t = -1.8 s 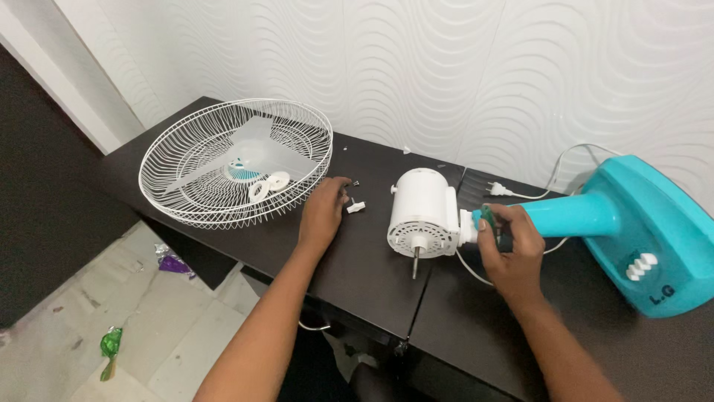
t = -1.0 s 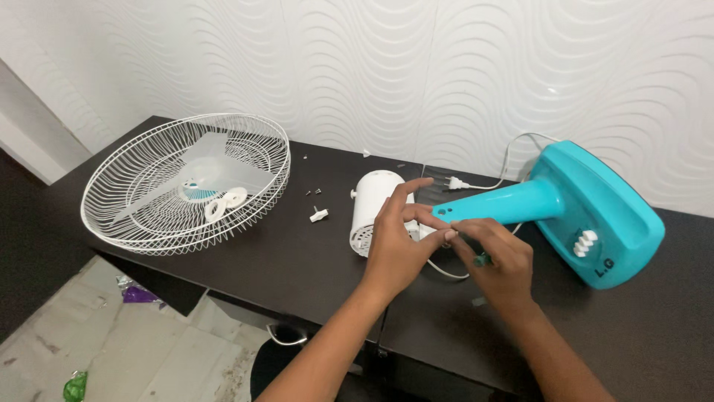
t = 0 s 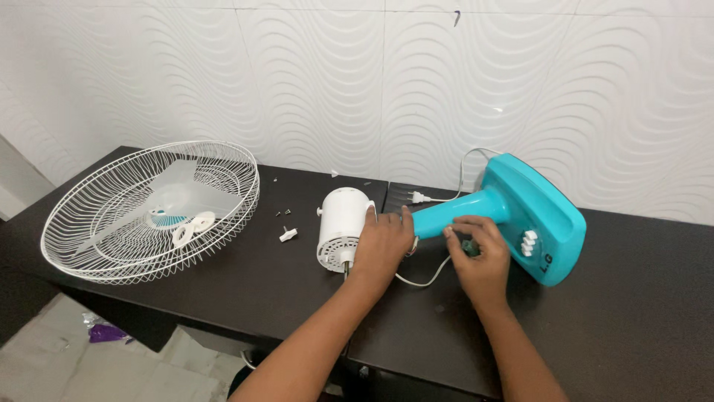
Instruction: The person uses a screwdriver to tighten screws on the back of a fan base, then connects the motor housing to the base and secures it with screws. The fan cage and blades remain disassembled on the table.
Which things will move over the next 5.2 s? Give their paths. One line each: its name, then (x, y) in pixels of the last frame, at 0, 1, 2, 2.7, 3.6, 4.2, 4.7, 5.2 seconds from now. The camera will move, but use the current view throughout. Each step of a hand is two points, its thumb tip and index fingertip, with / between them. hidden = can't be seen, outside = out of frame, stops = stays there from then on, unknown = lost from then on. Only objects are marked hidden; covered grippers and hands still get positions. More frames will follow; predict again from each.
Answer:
teal fan base with neck: (510, 212) (509, 211) (521, 215) (528, 213) (529, 215) stops
green-handled screwdriver: (470, 246) (448, 259) (430, 253) (427, 256) (424, 259) (419, 263) stops
small metal screw: hidden (427, 241) (409, 238) (409, 239) (409, 238) hidden hidden hidden
left hand: (401, 231)/(402, 206) (393, 251)/(399, 225) (402, 248)/(401, 216) stops
right hand: (448, 233)/(453, 227) (425, 247)/(430, 240) (415, 242)/(417, 235) (416, 244)/(416, 234) (413, 241)/(419, 236) (410, 247)/(416, 239) stops

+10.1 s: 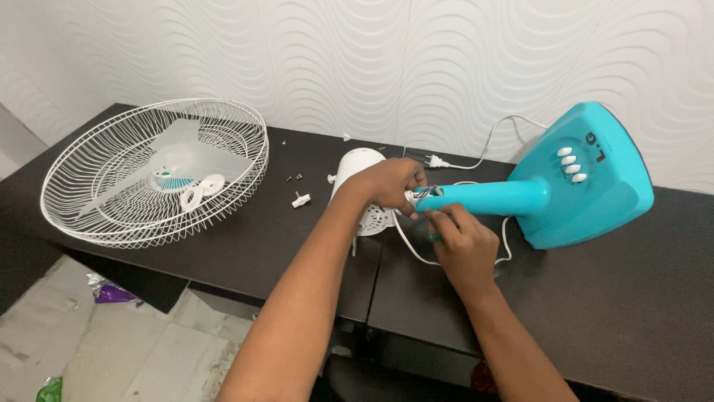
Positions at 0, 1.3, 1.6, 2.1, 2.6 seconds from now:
green-handled screwdriver: (434, 237) (432, 237) (438, 232) (429, 233) (440, 221)
right hand: (431, 223)/(430, 214) (430, 223)/(428, 214) (424, 214)/(434, 212) (430, 214)/(428, 203) (424, 210)/(428, 210)

